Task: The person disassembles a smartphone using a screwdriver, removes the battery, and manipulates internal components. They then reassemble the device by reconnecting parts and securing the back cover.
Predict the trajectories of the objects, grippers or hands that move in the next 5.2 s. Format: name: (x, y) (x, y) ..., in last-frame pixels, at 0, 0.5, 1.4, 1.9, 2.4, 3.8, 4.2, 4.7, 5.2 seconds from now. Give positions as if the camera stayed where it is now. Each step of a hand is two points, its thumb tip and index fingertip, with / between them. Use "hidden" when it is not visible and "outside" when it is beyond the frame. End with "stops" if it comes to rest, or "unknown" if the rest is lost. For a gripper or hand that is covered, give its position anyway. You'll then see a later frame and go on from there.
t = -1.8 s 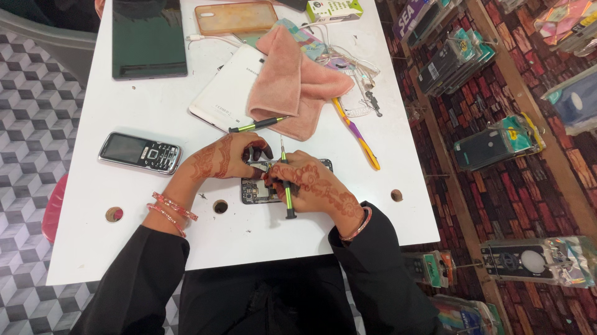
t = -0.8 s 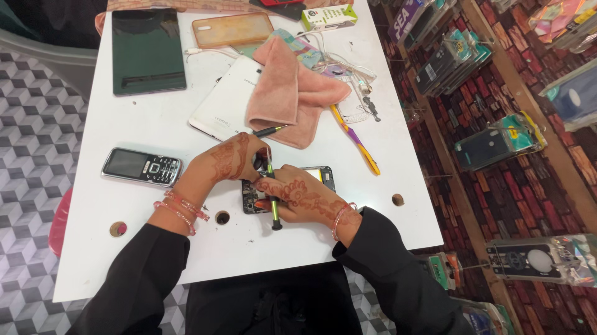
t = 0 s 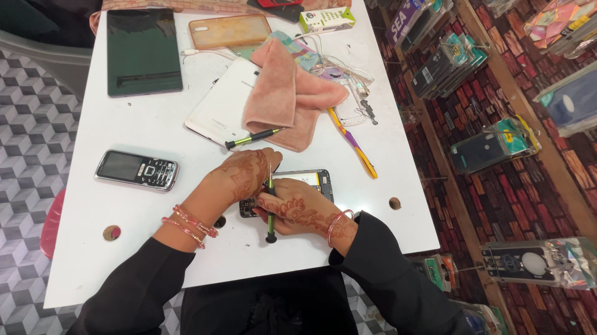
green and black precision screwdriver: (271, 205) (272, 201) (273, 200) (271, 198) (284, 196) (293, 176) (295, 183) (299, 177) (297, 178)
right hand: (258, 214)/(265, 207) (257, 215)/(262, 201) (262, 213)/(263, 201) (261, 211)/(263, 202) (264, 214)/(268, 196) (274, 184)/(284, 176) (274, 182)/(280, 182) (281, 172)/(285, 176) (277, 176)/(281, 181)

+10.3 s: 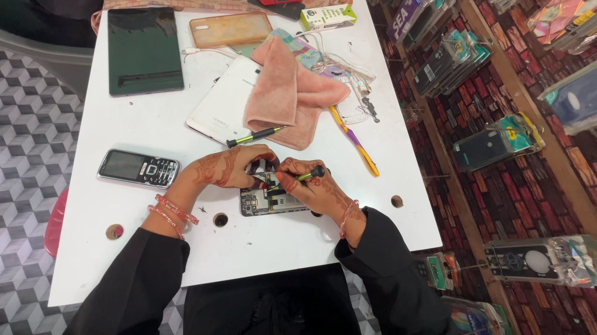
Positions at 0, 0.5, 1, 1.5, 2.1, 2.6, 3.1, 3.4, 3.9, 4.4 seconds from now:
opened smartphone with exposed battery: (285, 192) (283, 193) (283, 192) (284, 192) (283, 192) (284, 193) (284, 192) (278, 190) (271, 190) (252, 196)
green and black precision screwdriver: (299, 179) (296, 182) (298, 178) (299, 177) (297, 175) (341, 155) (358, 138) (356, 127) (337, 119) (313, 140)
left hand: (262, 190)/(273, 163) (259, 189)/(273, 163) (260, 192)/(274, 163) (261, 191)/(272, 163) (260, 190)/(273, 162) (262, 191)/(272, 165) (281, 221)/(298, 166) (276, 215)/(293, 170) (277, 219)/(299, 168) (256, 220)/(277, 175)
right hand: (277, 176)/(280, 177) (269, 190)/(273, 184) (273, 184)/(279, 181) (273, 182)/(277, 180) (271, 181)/(274, 180) (331, 141)/(319, 139) (360, 117)/(339, 120) (335, 118)/(334, 117) (322, 132)/(368, 101) (303, 147)/(329, 110)

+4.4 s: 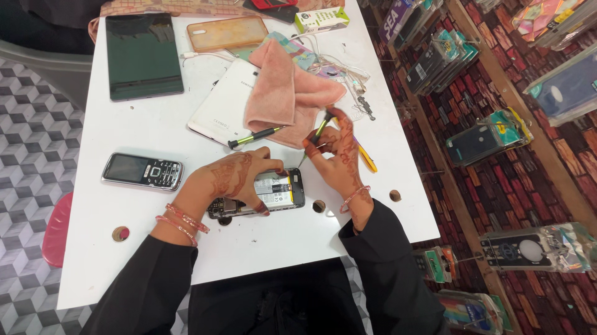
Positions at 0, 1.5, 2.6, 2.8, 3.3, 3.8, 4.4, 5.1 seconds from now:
green and black precision screwdriver: (315, 139) (297, 147) (302, 143) stops
left hand: (262, 218)/(281, 174) (276, 215)/(284, 167) stops
right hand: (305, 145)/(330, 108) (294, 155)/(296, 127) (298, 153)/(314, 117) (310, 153)/(307, 119) (310, 152)/(304, 124) (306, 157)/(301, 123) (303, 151)/(306, 121) (301, 151)/(305, 124)

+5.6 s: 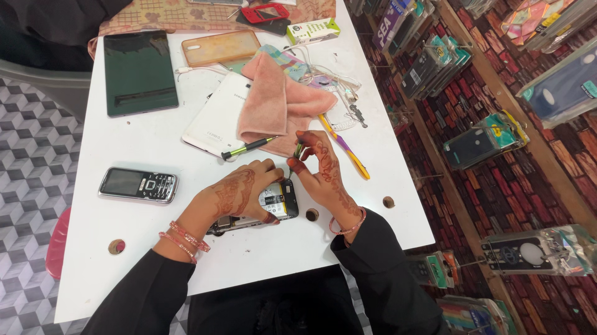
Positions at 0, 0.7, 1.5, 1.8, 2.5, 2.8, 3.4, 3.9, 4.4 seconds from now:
left hand: (274, 226)/(282, 179) (282, 223)/(284, 180) (286, 191)/(277, 180) (287, 191)/(277, 180) (287, 191)/(283, 173) (288, 189)/(282, 176) (269, 169)/(270, 169) (282, 183)/(280, 179) (282, 185)/(284, 179)
right hand: (292, 162)/(298, 135) (287, 167)/(298, 135) (303, 167)/(313, 124) (302, 168)/(309, 125) (300, 167)/(305, 130) (300, 167)/(307, 131) (304, 166)/(307, 134) (308, 162)/(317, 132) (307, 160)/(318, 130)

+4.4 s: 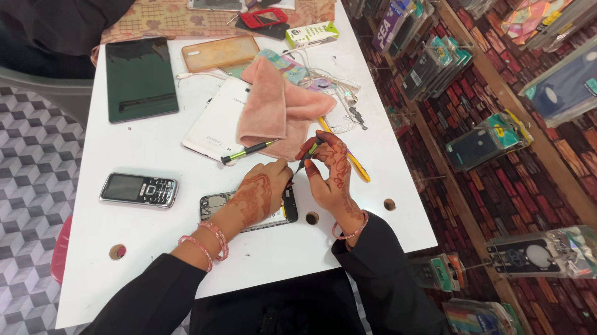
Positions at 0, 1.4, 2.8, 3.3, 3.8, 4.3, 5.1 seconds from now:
green and black precision screwdriver: (306, 158) (307, 156) (298, 164) (304, 165) (303, 166) (303, 165) (295, 167)
left hand: (284, 188)/(286, 182) (265, 166)/(260, 164) (255, 160)/(260, 155) (284, 186)/(268, 178) (283, 187)/(269, 179) (284, 188)/(268, 180) (272, 185)/(286, 183)
right hand: (309, 163)/(318, 133) (308, 163)/(316, 131) (298, 173)/(305, 147) (304, 171)/(311, 148) (303, 171)/(310, 148) (302, 172)/(311, 149) (298, 170)/(295, 150)

